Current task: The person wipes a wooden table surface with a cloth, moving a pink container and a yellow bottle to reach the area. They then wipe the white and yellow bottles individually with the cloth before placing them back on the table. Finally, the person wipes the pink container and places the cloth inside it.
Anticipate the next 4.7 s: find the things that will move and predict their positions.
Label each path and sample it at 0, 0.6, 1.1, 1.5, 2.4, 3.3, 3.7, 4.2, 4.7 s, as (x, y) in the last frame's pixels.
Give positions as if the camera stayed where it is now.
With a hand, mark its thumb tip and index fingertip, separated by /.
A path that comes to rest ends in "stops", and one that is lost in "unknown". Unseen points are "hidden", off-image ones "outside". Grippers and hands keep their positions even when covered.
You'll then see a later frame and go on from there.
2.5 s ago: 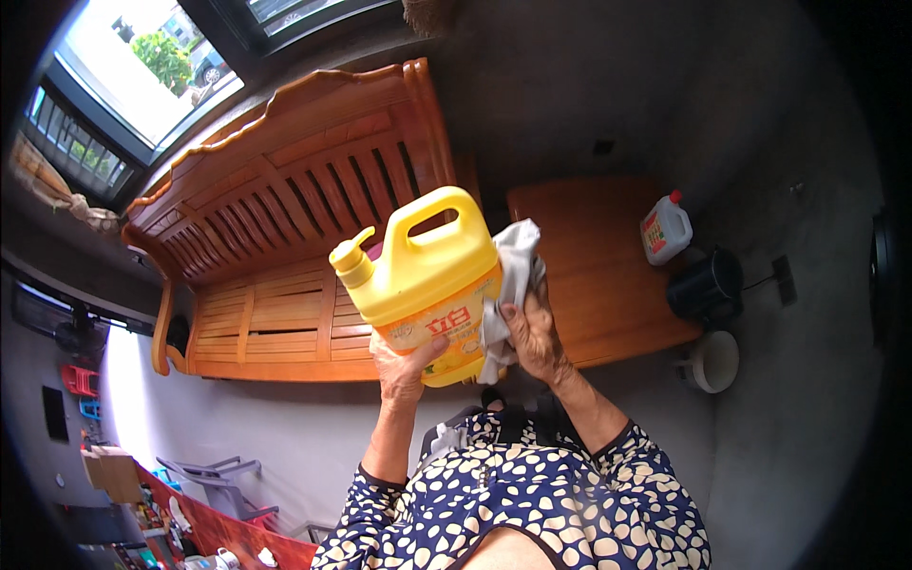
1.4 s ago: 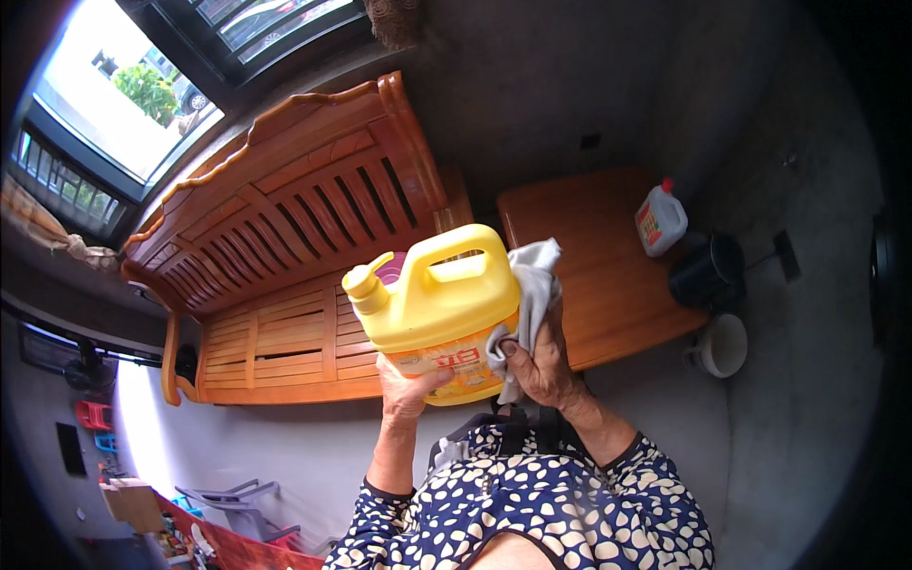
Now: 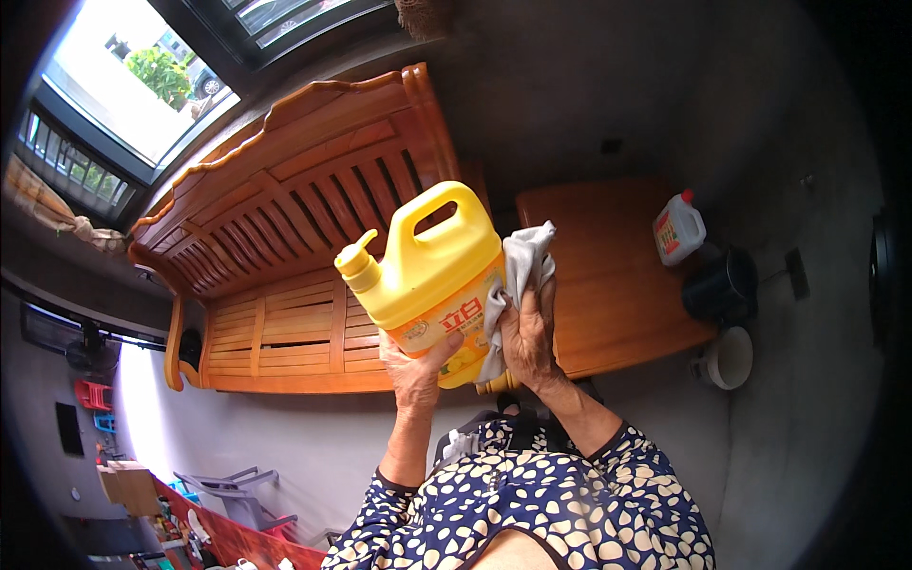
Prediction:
yellow detergent bottle: (432, 288) (428, 287) (406, 272) (426, 267) (397, 295) (382, 358) (409, 363) (410, 373) (434, 360)
light gray cloth: (522, 276) (525, 315) (488, 313) (518, 329) (498, 306) (435, 337) (440, 299) (425, 335) (437, 296)
left hand: (459, 333)/(416, 301) (435, 331)/(406, 300) (429, 305)/(387, 287) (446, 303)/(404, 281) (350, 307)/(382, 255) (394, 333)/(435, 301) (404, 337)/(446, 310) (410, 324)/(457, 304) (399, 324)/(444, 301)
right hand: (497, 300)/(519, 258) (526, 262)/(496, 260) (462, 348)/(479, 309) (539, 286)/(517, 270) (516, 321)/(481, 311) (449, 409)/(421, 350) (441, 346)/(425, 301) (437, 407)/(415, 349) (437, 344)/(427, 300)

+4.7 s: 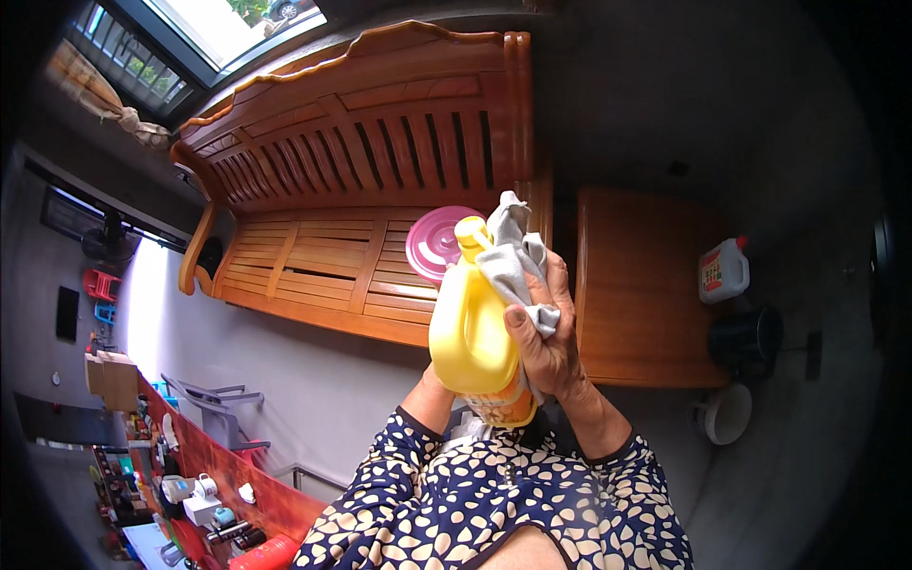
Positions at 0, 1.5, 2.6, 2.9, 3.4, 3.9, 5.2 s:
yellow detergent bottle: (477, 325) (500, 274) (467, 299) (409, 360) (402, 412) (446, 395) (528, 354)
light gray cloth: (516, 259) (579, 307) (545, 288) (448, 334) (380, 360) (469, 358) (542, 297)
left hand: (453, 279)/(504, 269) (407, 261)/(444, 233) (466, 304)/(479, 294) (436, 368)/(438, 364) (419, 416)/(424, 425) (462, 401)/(466, 412) (541, 387)/(521, 390)
right hand: (505, 308)/(501, 260) (514, 343)/(547, 286) (529, 336)/(529, 280) (478, 366)/(437, 343) (396, 358)/(365, 347) (481, 394)/(465, 364) (546, 288)/(528, 293)

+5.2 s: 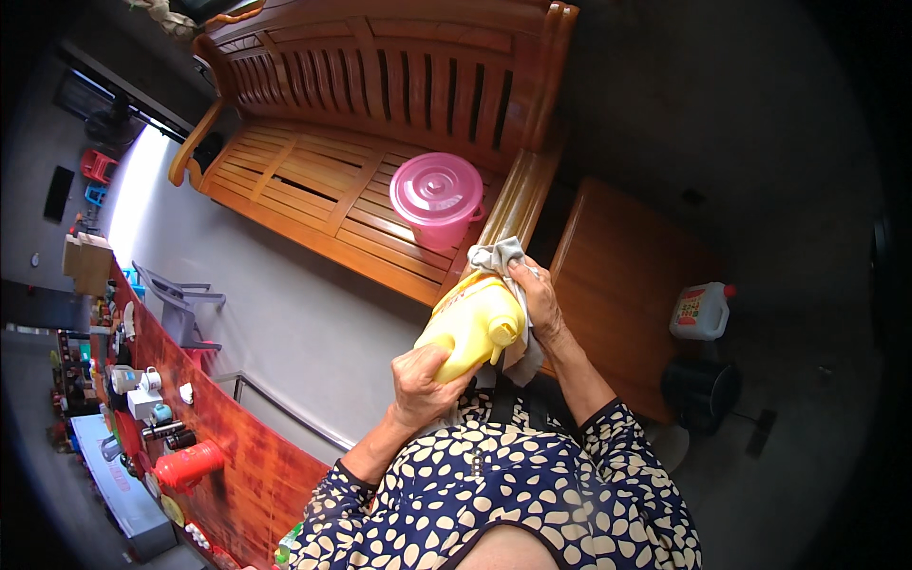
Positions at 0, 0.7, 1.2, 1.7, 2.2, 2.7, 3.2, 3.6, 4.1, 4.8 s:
light gray cloth: (506, 271) (505, 296) (477, 307) (538, 242) (485, 304) (479, 304) (478, 307) (470, 316) (462, 294) (486, 338)
left hand: (475, 363)/(453, 360) (484, 349)/(468, 341) (482, 355)/(467, 346) (490, 354)/(466, 347) (487, 362)/(474, 356) (486, 366)/(476, 363) (483, 375)/(474, 367) (483, 372)/(476, 367) (487, 376)/(478, 374) (478, 375)/(471, 372)
right hand: (512, 263)/(493, 262) (502, 296)/(496, 281) (484, 321)/(476, 312) (547, 214)/(542, 205) (488, 328)/(480, 304) (490, 318)/(481, 309) (483, 313)/(476, 303) (484, 328)/(469, 320) (475, 301)/(467, 292) (504, 354)/(488, 343)

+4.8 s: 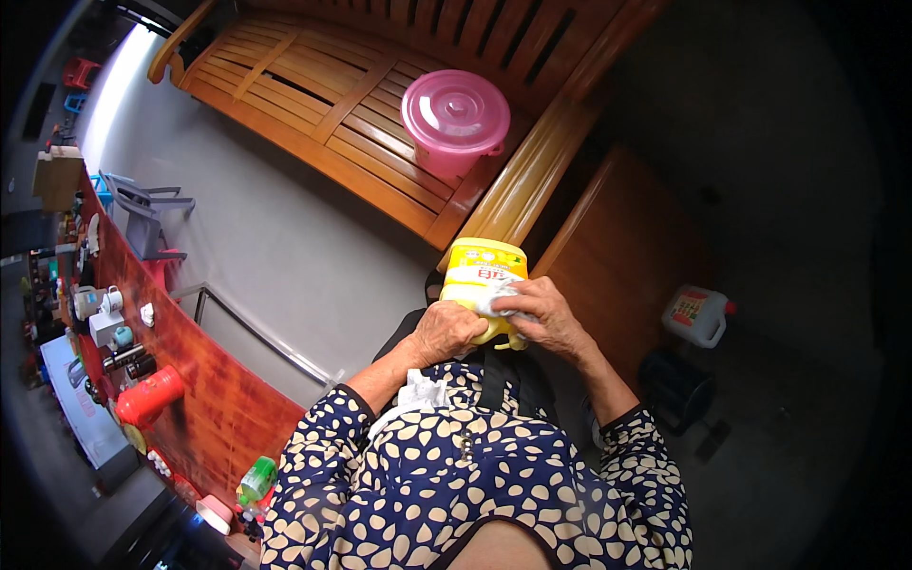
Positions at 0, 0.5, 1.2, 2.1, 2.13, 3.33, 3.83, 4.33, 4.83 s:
yellow detergent bottle: (483, 284) (484, 291) (489, 287) (489, 271) (490, 269) (507, 237) stops
light gray cloth: (497, 298) (485, 249) (524, 261) (524, 241) (525, 238) (546, 239) (554, 236) (553, 243) (546, 246)
left hand: (478, 334)/(473, 330) (484, 335)/(476, 330) (479, 330)/(469, 323) (495, 298)/(466, 293) (496, 295)/(466, 291) (508, 267)/(491, 250) (508, 269)/(493, 253) stops
right hand: (514, 319)/(500, 304) (495, 261)/(488, 249) (526, 271)/(524, 256) (529, 256)/(524, 240) (529, 251)/(524, 236) (526, 249)/(546, 226) (542, 250)/(552, 227) (533, 263)/(545, 246) (529, 267)/(534, 246)

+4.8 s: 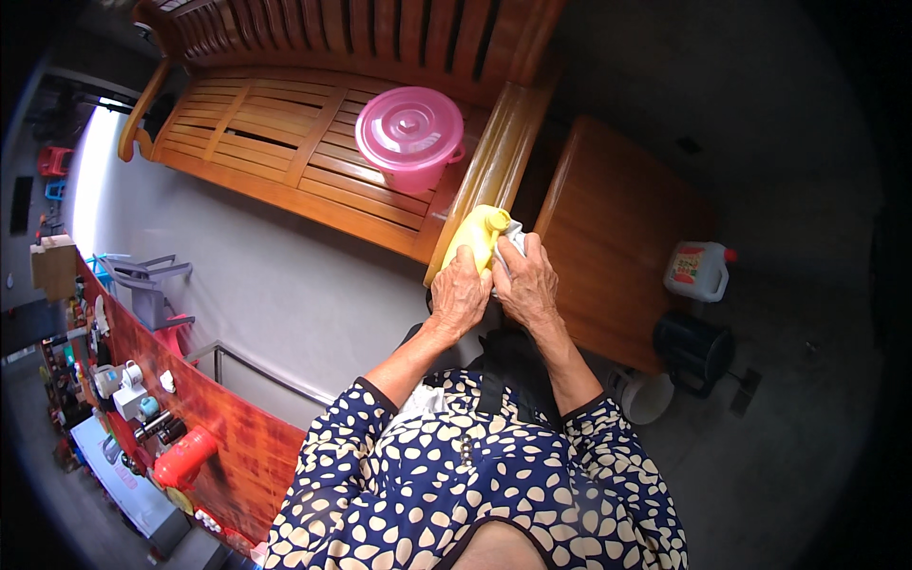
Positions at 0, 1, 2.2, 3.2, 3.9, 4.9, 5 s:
yellow detergent bottle: (479, 238) (488, 235) (490, 238) (474, 238) (451, 251) (437, 289) (431, 300)
light gray cloth: (512, 239) (521, 248) (495, 280) (515, 271) (484, 248) (457, 254) (454, 255)
left hand: (488, 271)/(470, 259) (489, 270)/(477, 251) (465, 240)/(502, 251) (478, 252)/(476, 251) (460, 260)/(443, 261) (444, 307)/(432, 302) (439, 319)/(427, 313)
right hand: (499, 263)/(500, 242) (518, 257)/(518, 230) (487, 310)/(480, 283) (514, 284)/(509, 256) (487, 234)/(485, 216) (472, 248)/(460, 233) (461, 264)/(449, 245)

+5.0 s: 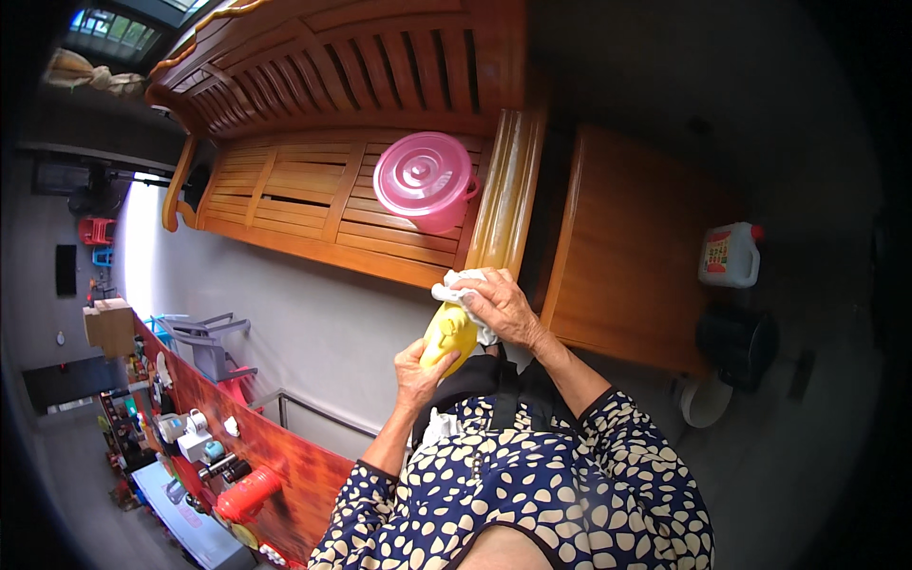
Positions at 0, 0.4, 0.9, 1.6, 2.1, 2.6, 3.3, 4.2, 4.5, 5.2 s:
yellow detergent bottle: (450, 335) (462, 331) (444, 290) (436, 270) (428, 278) (440, 275) (445, 284) (450, 288) (460, 293) (558, 269)
light gray cloth: (462, 292) (491, 270) (506, 310) (486, 283) (474, 261) (442, 305) (475, 315) (460, 322) (460, 344) (550, 337)
left hand: (459, 352)/(449, 347) (448, 366)/(435, 366) (411, 316)/(408, 313) (423, 293)/(417, 277) (414, 291)/(414, 292) (419, 290)/(422, 290) (426, 294)/(430, 300) (408, 291)/(447, 289) (417, 291)/(460, 288) (544, 278)/(553, 275)
right hand: (468, 299)/(457, 283) (496, 255)/(490, 250) (510, 275)/(496, 280) (487, 289)/(494, 261) (472, 297)/(490, 234) (461, 329)/(441, 300) (488, 334)/(478, 301) (451, 328)/(462, 285) (465, 369)/(454, 331) (553, 356)/(561, 328)

